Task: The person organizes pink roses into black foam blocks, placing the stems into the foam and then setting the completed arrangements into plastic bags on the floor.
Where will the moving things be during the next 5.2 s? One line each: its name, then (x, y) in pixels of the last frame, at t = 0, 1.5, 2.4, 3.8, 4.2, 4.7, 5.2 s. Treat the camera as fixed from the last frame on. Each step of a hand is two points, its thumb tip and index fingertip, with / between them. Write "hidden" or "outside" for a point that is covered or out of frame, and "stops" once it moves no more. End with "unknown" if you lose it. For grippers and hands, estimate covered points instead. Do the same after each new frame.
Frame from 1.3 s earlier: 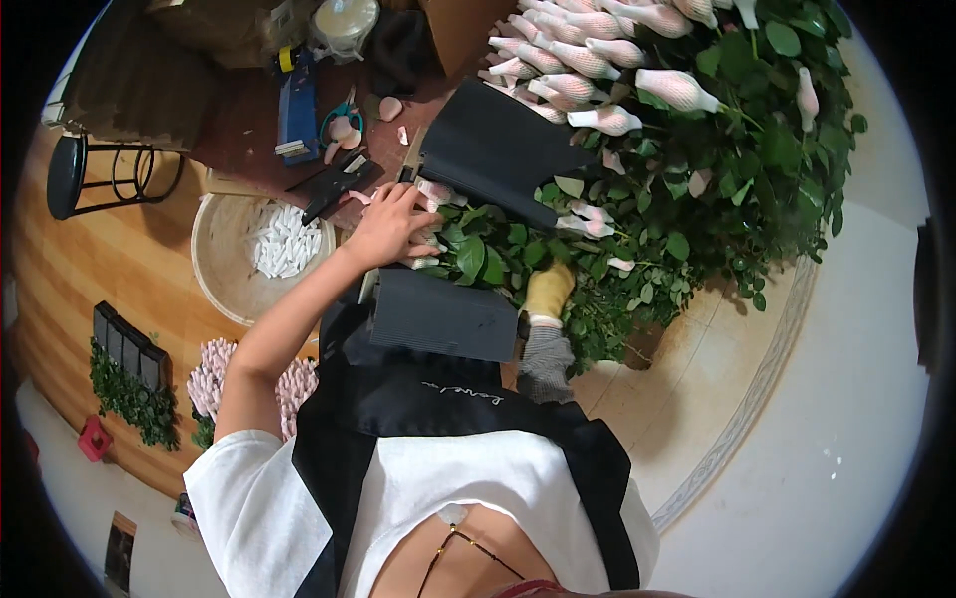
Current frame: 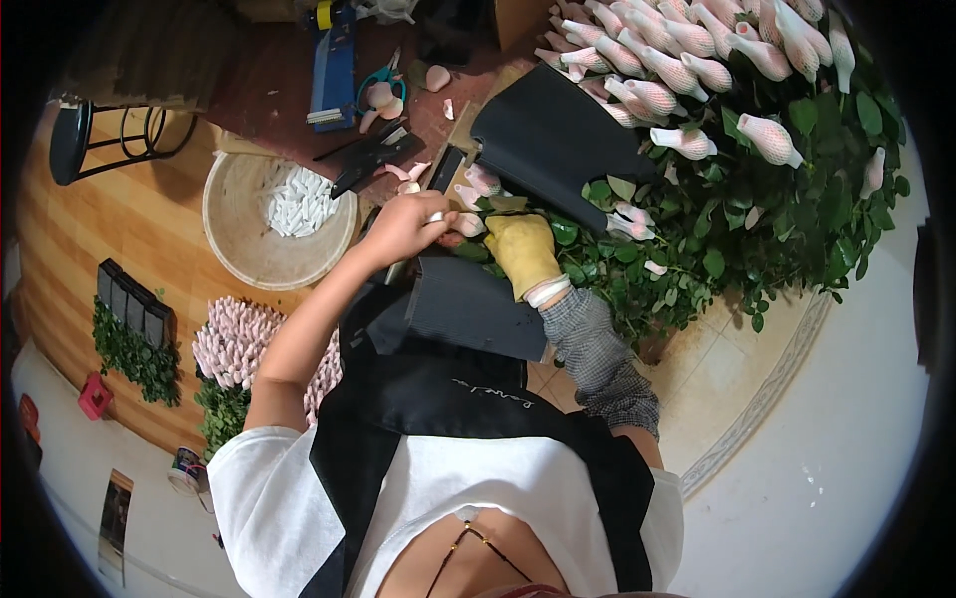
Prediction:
white foam net sleeves: (438, 218) (426, 165) (292, 214) hidden hidden hidden hidden
left hand: (448, 219)/(441, 219) (414, 165)/(412, 173) (293, 217)/(267, 204) (446, 241)/(454, 221) (445, 236)/(454, 216) (454, 192)/(445, 165) (446, 177)/(440, 163)
right hand: (484, 239)/(495, 232) (509, 201)/(520, 189) (512, 213)/(517, 196) (474, 209)/(484, 205) (480, 204)/(485, 189) (481, 206)/(485, 181) (479, 195)/(484, 173)

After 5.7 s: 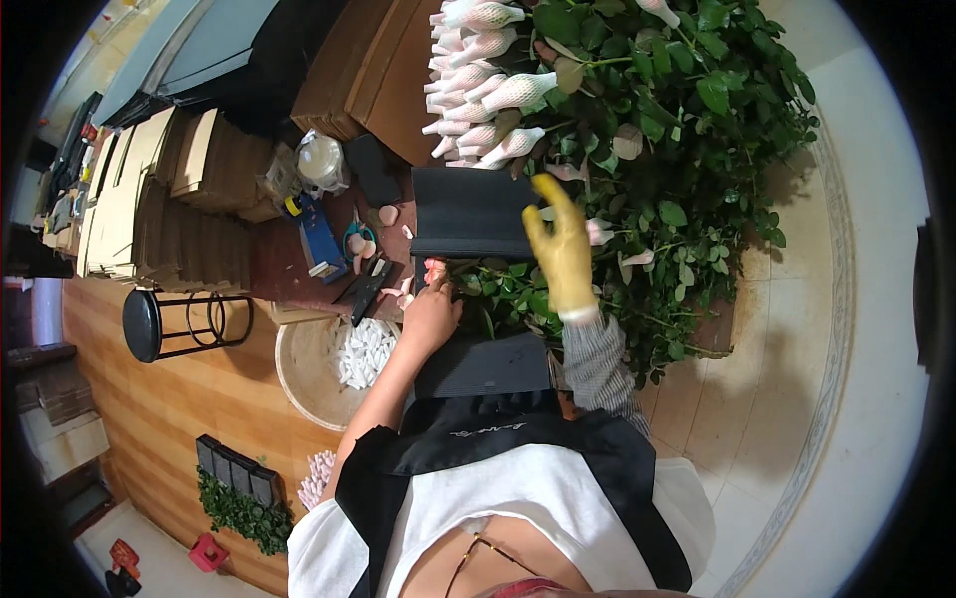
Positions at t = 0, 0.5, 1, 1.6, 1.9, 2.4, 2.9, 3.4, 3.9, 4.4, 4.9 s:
black corrugated wrapping sheet: (478, 239) (463, 337) (463, 337) (463, 337) (463, 337) (463, 337) (517, 276) (513, 283) (544, 297) stops
small brown cardboard piece: (200, 152) (200, 152) (200, 152) (196, 142) (417, 306) (445, 295) (469, 287) stops
long-stemmed pink rose: (710, 63) (710, 63) (710, 63) (710, 63) (710, 63) (710, 63) (710, 63) (710, 63) (680, 73) (545, 318) (543, 321)
left hand: (458, 304)/(446, 289) (452, 306)/(446, 289) (257, 197)/(246, 187) (198, 163)/(194, 157) (401, 293)/(396, 304) (434, 308)/(421, 301) (483, 385)/(475, 349) (450, 316)/(437, 311) (453, 309)/(444, 298) (442, 302)/(441, 297) (446, 322)/(443, 306)
right hand: (518, 218)/(528, 187) (666, 321)/(634, 323) (471, 309)/(454, 270) (469, 313)/(453, 273) (469, 311)/(455, 275) (452, 321)/(441, 274) (447, 319)/(436, 271) (459, 302)/(446, 278) (697, 112)/(705, 96) (552, 316)/(551, 313) (668, 118)/(681, 94)

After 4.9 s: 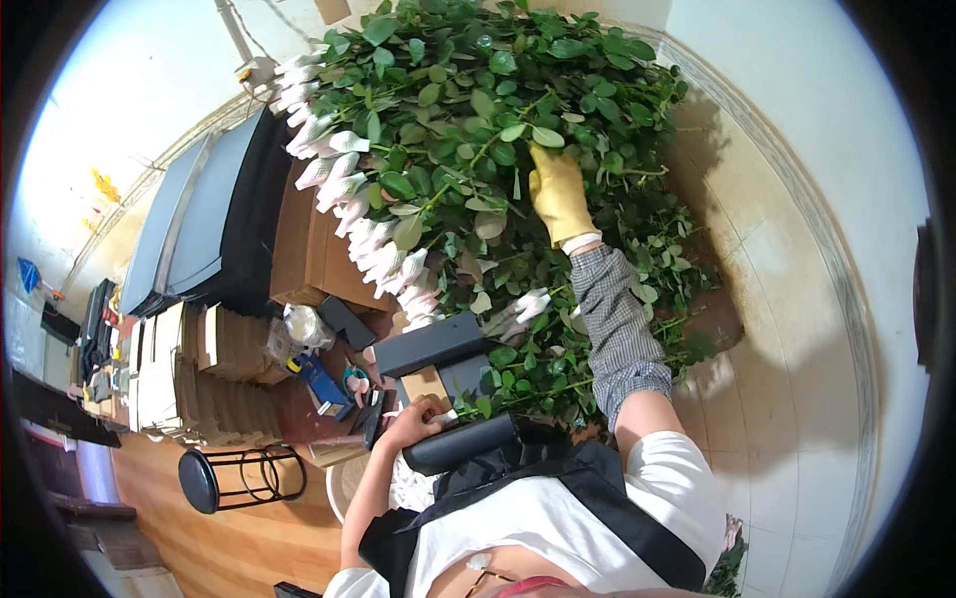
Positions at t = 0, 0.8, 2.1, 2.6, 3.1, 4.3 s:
long-stemmed pink rose: (471, 164) (471, 164) (452, 365) (504, 386) hidden hidden
left hand: (445, 427)/(439, 415) (449, 427)/(448, 409) (443, 429)/(436, 405) (435, 419)/(430, 406) (435, 418)/(427, 405) (437, 415)/(426, 393)
right hand: (530, 179)/(527, 152) (570, 363)/(556, 359) (480, 334)/(478, 332) (522, 379)/(520, 375) (442, 94)/(435, 71) (532, 370)/(526, 365)

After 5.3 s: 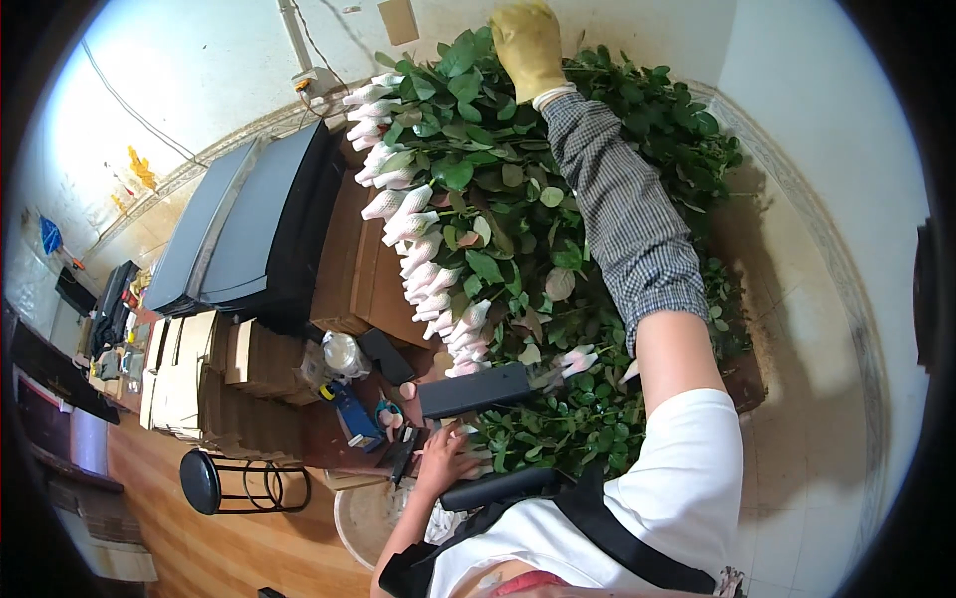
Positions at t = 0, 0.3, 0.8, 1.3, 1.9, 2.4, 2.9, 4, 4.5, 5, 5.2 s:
long-stemmed pink rose: hidden hidden hidden hidden hidden hidden (548, 76) (573, 41) (605, 291) (538, 431) (538, 431)
bunch of leafy pink roses: (485, 63) (511, 69) (490, 70) (506, 49) (522, 76) (541, 67) (525, 107) hidden hidden hidden hidden
right hand: (500, 32)/(501, 33) (526, 87)/(523, 77) (510, 59)/(508, 38) (544, 51)/(534, 35) (560, 88)/(559, 65) (584, 66)/(590, 42) (593, 105)/(593, 81) (632, 31)/(627, 20) (658, 305)/(646, 282) (602, 404)/(601, 386) (589, 410)/(594, 392)

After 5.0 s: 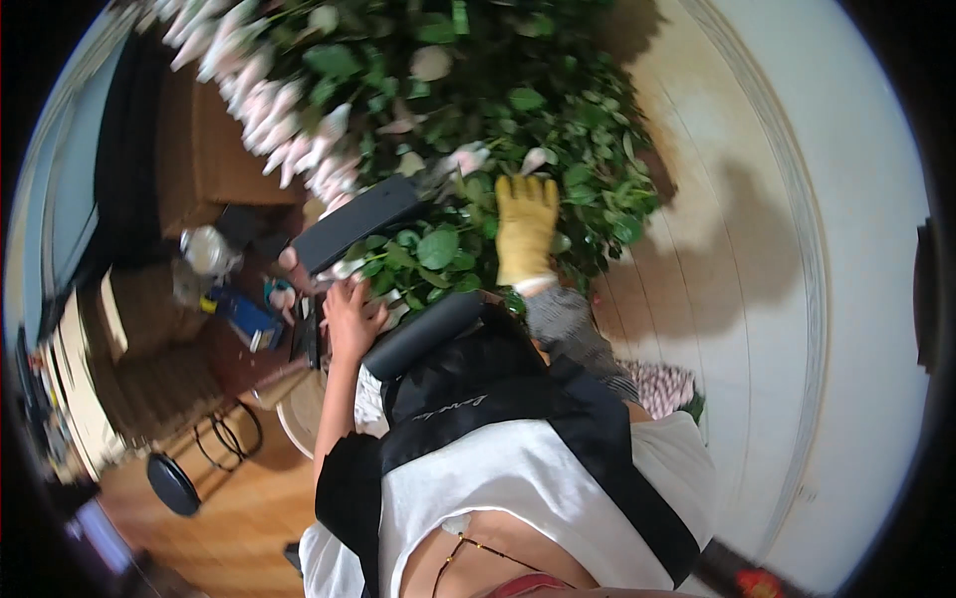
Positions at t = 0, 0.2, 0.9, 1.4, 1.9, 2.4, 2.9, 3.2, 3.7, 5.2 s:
long-stemmed pink rose: hidden hidden (566, 125) (537, 121) (537, 121) (537, 121) hidden hidden hidden hidden
long-stemmed pink rose: hidden hidden hidden outside outside outside (452, 71) (471, 229) (474, 236) hidden
white foam net sleeves: hidden hidden hidden hidden hidden hidden hidden hidden (283, 367) (409, 321)
left hand: (382, 304)/(366, 280) (380, 299)/(365, 275) (381, 313)/(359, 289) (386, 312)/(364, 288) (387, 309)/(365, 286) (393, 306)/(372, 283) (395, 299)/(374, 274) (397, 305)/(377, 282) (330, 470)/(373, 438) (396, 328)/(386, 339)
right hand: (510, 207)/(504, 188) (496, 219)/(496, 198) (601, 123)/(603, 100) (529, 75)/(532, 62) outside outside (580, 77)/(555, 68) (514, 223)/(503, 216) (513, 227)/(498, 211) (417, 314)/(415, 303)

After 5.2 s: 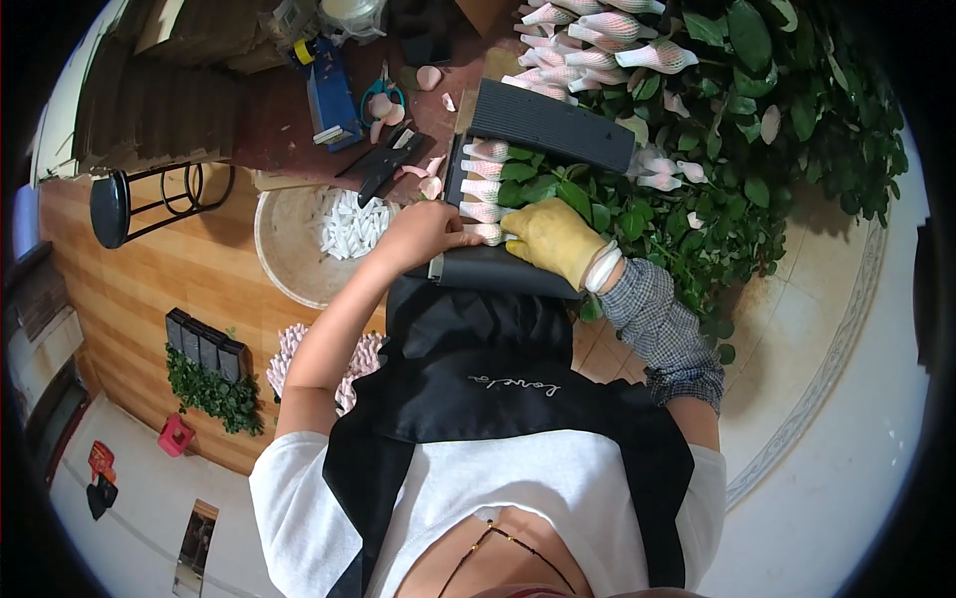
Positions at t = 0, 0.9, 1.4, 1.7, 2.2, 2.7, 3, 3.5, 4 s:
white foam net sleeves: (482, 233) (486, 215) (453, 188) (380, 158) (389, 149) (478, 172) (426, 187) (357, 212) (340, 237)
left hand: (475, 236)/(451, 233) (484, 215)/(462, 218) (464, 183)/(449, 183) (412, 152)/(405, 163) (387, 164)/(389, 169) (489, 171)/(476, 171) (424, 169)/(422, 176) (349, 216)/(335, 216) (524, 271)/(502, 251)
right hand: (506, 242)/(510, 229) (519, 224)/(528, 215) (516, 209)/(529, 201) (529, 201)/(536, 194) (527, 199)/(533, 192) (536, 171)/(539, 172) (529, 175)/(540, 169) (537, 169)/(540, 159) (518, 222)/(528, 221)

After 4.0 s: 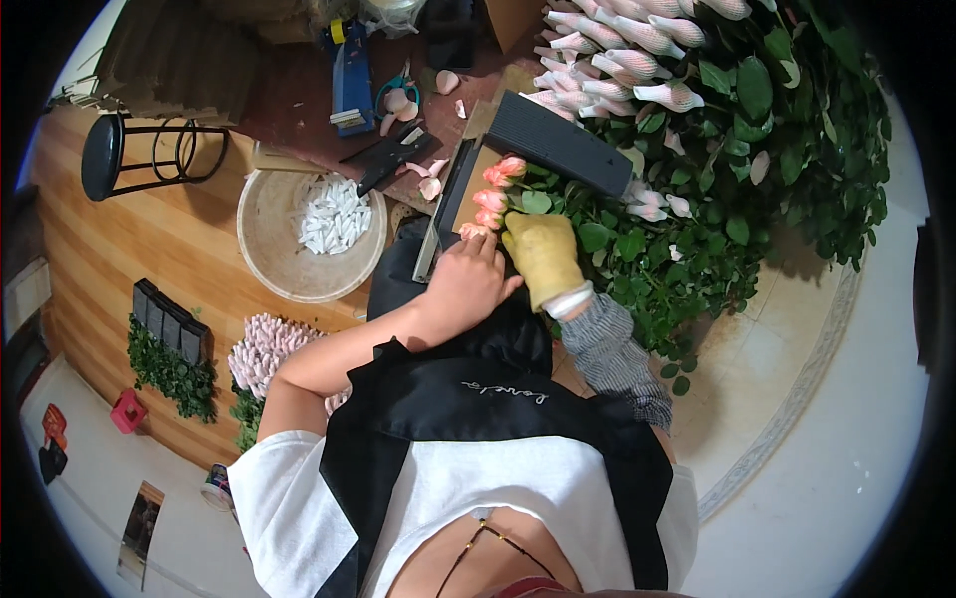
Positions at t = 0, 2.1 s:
left hand: (513, 280)/(494, 258) (488, 237)/(472, 237)
right hand: (511, 234)/(521, 233) (494, 200)/(509, 189)

